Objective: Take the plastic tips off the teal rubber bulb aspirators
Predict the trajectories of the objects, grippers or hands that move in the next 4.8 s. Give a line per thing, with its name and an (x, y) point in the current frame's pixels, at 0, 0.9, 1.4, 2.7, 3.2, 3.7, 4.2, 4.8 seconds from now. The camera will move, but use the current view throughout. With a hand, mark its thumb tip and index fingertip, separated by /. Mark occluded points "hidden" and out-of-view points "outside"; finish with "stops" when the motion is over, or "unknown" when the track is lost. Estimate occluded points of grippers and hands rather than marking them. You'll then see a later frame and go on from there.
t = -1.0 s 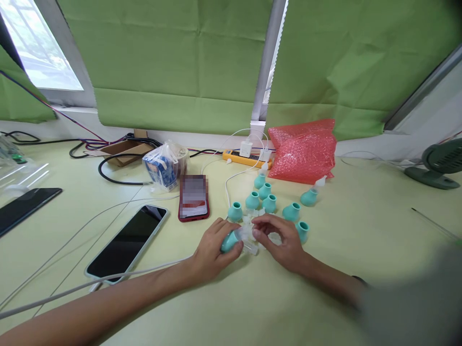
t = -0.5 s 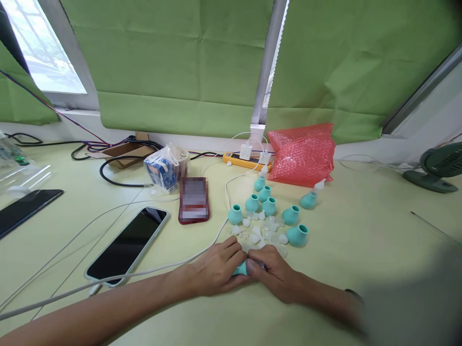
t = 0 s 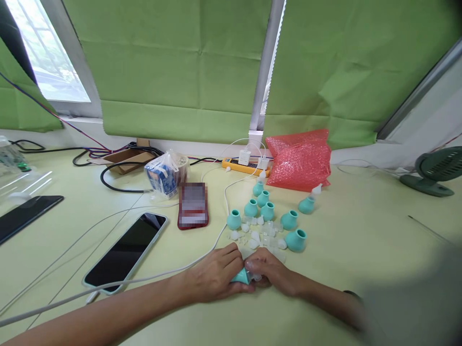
teal rubber bulb: (241, 277) (236, 251) (237, 250) (245, 201) stops
teal rubber bulb: (258, 188) (258, 188) (258, 188) (258, 188) (268, 207) (283, 235) (309, 286) (270, 261)
white plastic nozzle tip: (263, 175) (263, 175) (263, 175) (263, 175) (261, 190) (259, 212) (255, 249) (241, 234)
clear plastic tube: (254, 275) (249, 245) hidden hidden hidden hidden hidden hidden
clear plastic tube: (261, 181) (261, 181) (261, 181) (261, 181) (263, 198) (267, 222) (273, 261) (252, 244)
left hand: (255, 293)/(243, 278) (239, 258)/(243, 255) (239, 256)/(244, 252) (253, 194)/(251, 184) (281, 156)/(276, 152) unknown
right hand: (244, 261)/(262, 276) (255, 245)/(246, 239) (250, 245)/(241, 244) (249, 253)/(245, 256) (251, 253)/(246, 248) (254, 253)/(249, 239) unknown

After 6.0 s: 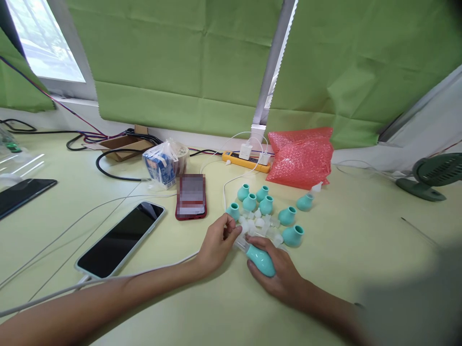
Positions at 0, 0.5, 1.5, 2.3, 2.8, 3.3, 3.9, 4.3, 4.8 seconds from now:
teal rubber bulb: (261, 260) (268, 263) (270, 267) (267, 260) (268, 257) (268, 259) (270, 259) (270, 254) (267, 260)
clear plastic tube: (242, 244) (248, 244) (248, 254) hidden hidden hidden hidden hidden hidden
left hand: (241, 227)/(235, 232) (249, 245)/(243, 235) (251, 258)/(250, 249) (247, 251)/(255, 255) (249, 248)/(254, 245) (249, 247)/(250, 251) (253, 247)/(253, 250) (246, 245)/(254, 243) (244, 246)/(242, 251)
right hand: (252, 264)/(249, 242) (256, 263)/(259, 247) (263, 268)/(258, 267) (267, 263)/(257, 267) (264, 262)/(257, 263) (264, 261)/(258, 269) (266, 261)/(261, 273) (266, 259)/(262, 270) (265, 263)/(262, 275)

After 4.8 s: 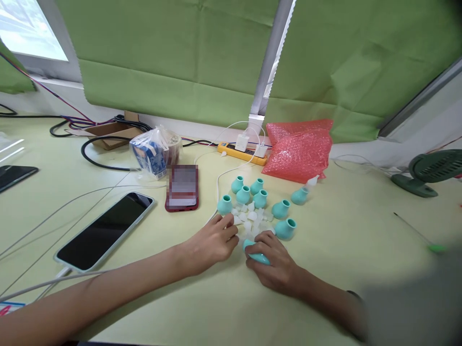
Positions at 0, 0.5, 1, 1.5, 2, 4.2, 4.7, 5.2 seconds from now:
teal rubber bulb: (257, 253) (258, 251) (265, 251) (263, 264) (269, 291) (299, 207) stops
teal rubber bulb: (300, 196) (300, 196) (300, 196) (300, 196) (300, 196) (300, 196) (305, 190) (281, 257)
black phone in pale blue case: (106, 232) (106, 232) (106, 232) (106, 232) (106, 232) hidden hidden (132, 209)
white plastic nozzle tip: (313, 182) (313, 182) (313, 182) (313, 182) (313, 182) (313, 182) (320, 179) (251, 244)
clear plastic tube: hidden hidden (245, 236) (236, 252) hidden hidden hidden hidden
clear plastic tube: (308, 187) (308, 187) (308, 187) (308, 187) (308, 187) (308, 187) (292, 209) (264, 248)
left hand: (234, 238)/(231, 244) (240, 243)/(229, 248) (235, 230)/(234, 236) (237, 233)/(241, 231) (252, 289)/(238, 295) unknown
right hand: (255, 256)/(251, 267) (253, 255)/(251, 266) (256, 250)/(254, 256) (252, 269)/(252, 270) (251, 314)/(259, 302) (303, 199)/(323, 192) (312, 185)/(316, 183) (267, 257)/(267, 243)

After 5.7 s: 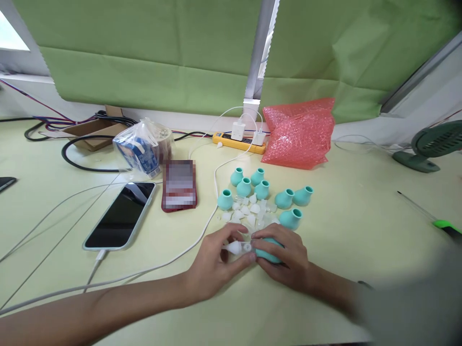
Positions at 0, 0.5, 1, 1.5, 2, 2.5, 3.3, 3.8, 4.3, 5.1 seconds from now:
teal rubber bulb: (269, 250) (269, 251) (268, 253) (270, 256) (272, 250) (270, 253) (271, 253) (271, 255) (270, 256) (270, 262)
left hand: (254, 254)/(249, 238) (245, 244)/(246, 241) (244, 244)/(248, 246) (246, 257)/(245, 252) (237, 246)/(240, 242) (244, 246)/(249, 240) (243, 246)/(245, 245) (241, 244)/(242, 248) (233, 235)/(237, 238) (230, 230)/(246, 222)
right hand: (258, 250)/(253, 248) (256, 251)/(257, 246) (263, 247)/(256, 250) (261, 255)/(257, 259) (261, 246)/(260, 246) (263, 248)/(259, 249) (259, 251)/(259, 248) (258, 255)/(259, 251) (257, 255)/(259, 251) (257, 261)/(258, 260)

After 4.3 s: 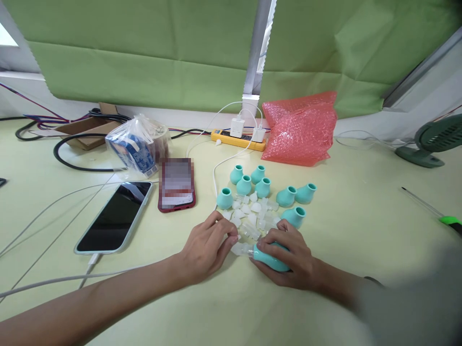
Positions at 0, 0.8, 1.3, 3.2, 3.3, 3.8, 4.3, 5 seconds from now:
teal rubber bulb: (271, 258) (271, 264) (274, 262) (270, 292) (269, 291) (268, 275) (273, 283) (278, 296)
white plastic nozzle tip: (238, 249) (234, 257) (237, 258) hidden hidden hidden hidden hidden
clear plastic tube: (248, 251) (246, 258) (248, 257) (243, 291) (242, 290) (246, 274) (250, 283) (252, 297)
left hand: (232, 236)/(237, 239) (229, 230)/(246, 222) (256, 274)/(250, 242) (245, 242)/(268, 239) (245, 238)/(266, 232) (261, 287)/(243, 266) (262, 299)/(238, 279) (262, 319)/(239, 291)
right hand: (258, 257)/(260, 253) (258, 263)/(259, 262) (257, 267)/(259, 253) (257, 302)/(253, 284) (256, 298)/(253, 282) (256, 279)/(252, 265) (262, 294)/(257, 277) (261, 328)/(262, 296)

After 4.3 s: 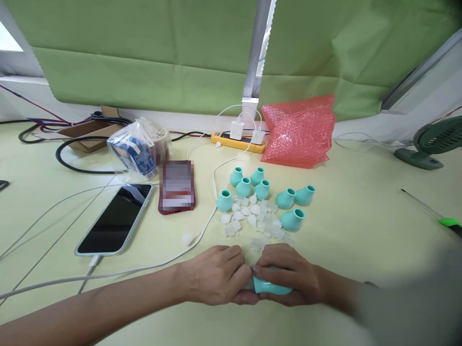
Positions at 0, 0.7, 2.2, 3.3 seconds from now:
teal rubber bulb: (272, 284) (277, 298) (273, 269) (302, 223)
clear plastic tube: (249, 284) (251, 299) (241, 243) hidden
left hand: (261, 301)/(238, 281) (261, 321)/(239, 293) (233, 246)/(223, 239) (227, 255)/(247, 247)
right hand: (261, 296)/(256, 279) (261, 330)/(262, 298) (264, 285)/(258, 261) (311, 227)/(309, 211)

